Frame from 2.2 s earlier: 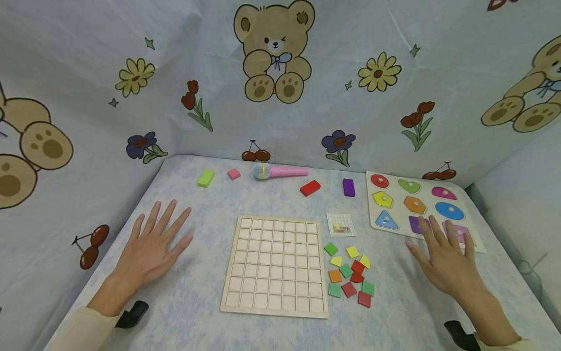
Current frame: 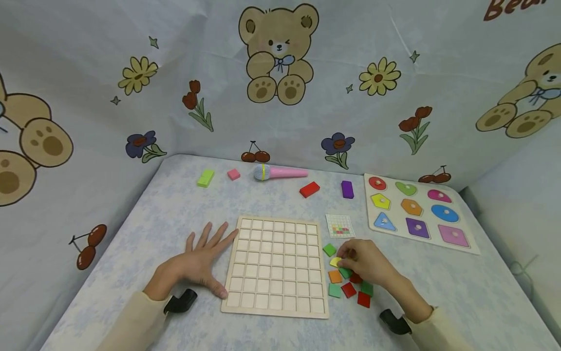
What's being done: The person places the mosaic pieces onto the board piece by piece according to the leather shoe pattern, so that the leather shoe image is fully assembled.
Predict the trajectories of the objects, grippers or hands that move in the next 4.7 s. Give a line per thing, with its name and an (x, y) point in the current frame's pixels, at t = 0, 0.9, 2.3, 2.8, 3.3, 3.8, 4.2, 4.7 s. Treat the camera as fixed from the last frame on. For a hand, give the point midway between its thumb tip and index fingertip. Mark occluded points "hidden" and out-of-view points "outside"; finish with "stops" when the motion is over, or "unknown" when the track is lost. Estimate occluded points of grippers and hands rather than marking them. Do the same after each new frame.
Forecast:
yellow curved mosaic piece: (336, 262) (291, 250) (252, 258) stops
right hand: (342, 264) (299, 249) (259, 255) (260, 257) (317, 252) (362, 258) (368, 265) (370, 258)

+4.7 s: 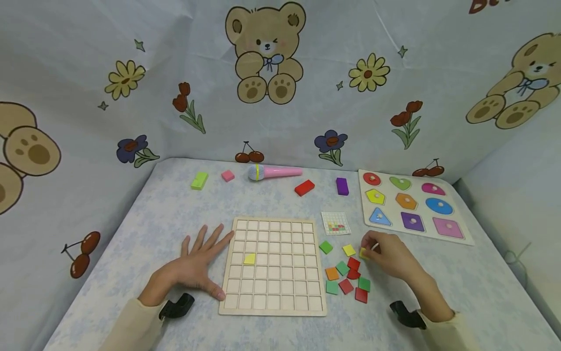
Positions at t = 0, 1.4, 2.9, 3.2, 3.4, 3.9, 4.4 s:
yellow curved mosaic piece: (363, 253) (275, 255) (274, 261) stops
right hand: (365, 254) (278, 253) (323, 247) (347, 244) (351, 250) stops

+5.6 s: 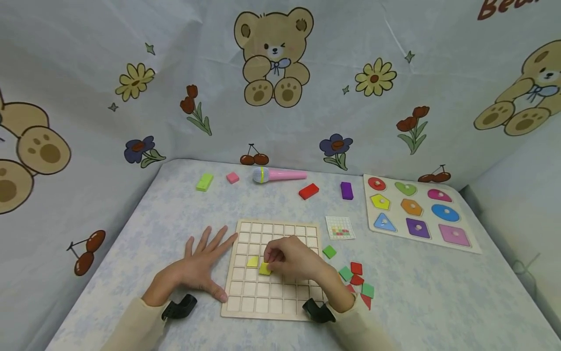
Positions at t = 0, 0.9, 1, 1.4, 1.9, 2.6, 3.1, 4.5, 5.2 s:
orange square mosaic piece: (335, 279) (335, 279) (335, 279) (335, 279) (335, 279) (335, 279) (332, 271) (258, 270) (251, 274)
right hand: (272, 267) (267, 276) (268, 276) (290, 266) (324, 273) (339, 281) (337, 276) (264, 272) (258, 277)

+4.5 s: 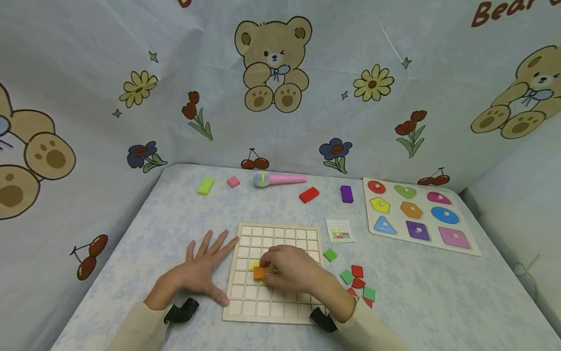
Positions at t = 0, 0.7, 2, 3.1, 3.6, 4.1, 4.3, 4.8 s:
green square mosaic piece: hidden hidden hidden (347, 278) (345, 274) (303, 270) (287, 274) (263, 281)
right hand: (265, 275) (259, 279) (336, 277) (349, 285) (347, 279) (307, 275) (291, 278) (268, 286)

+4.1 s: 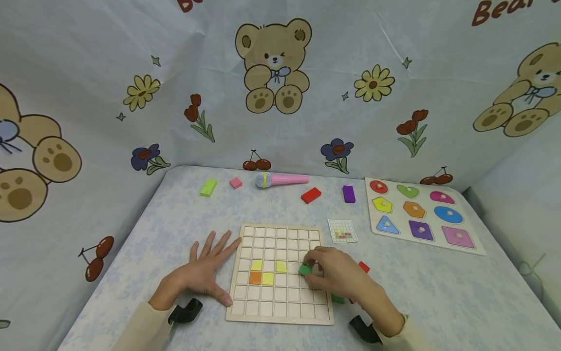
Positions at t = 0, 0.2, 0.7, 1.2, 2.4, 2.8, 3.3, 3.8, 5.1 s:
green square mosaic piece: (305, 270) (289, 274) (265, 281) (253, 292) stops
red square mosaic piece: (353, 296) (353, 296) (353, 296) (353, 296) (353, 296) (353, 296) (353, 294) (350, 289) (270, 291)
right hand: (310, 275) (293, 278) (270, 286) (258, 297) (310, 296) (342, 290) (355, 299) (354, 296) (275, 295)

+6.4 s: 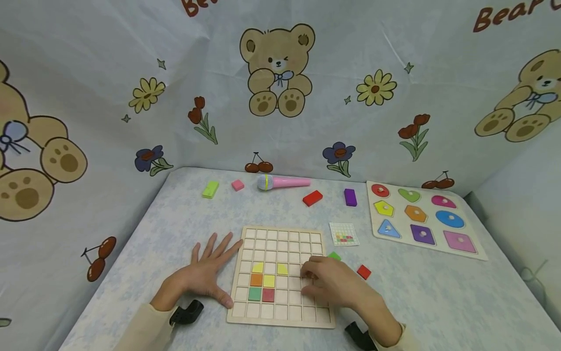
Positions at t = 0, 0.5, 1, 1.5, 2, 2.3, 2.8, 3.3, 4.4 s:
red square mosaic piece: (364, 272) (364, 272) (363, 273) (358, 269) (356, 269) (352, 263) (330, 264) (296, 274) (281, 294)
right hand: (305, 287) (340, 265) (366, 267) (364, 270) (359, 271) (356, 269) (333, 270) (300, 280) (285, 300)

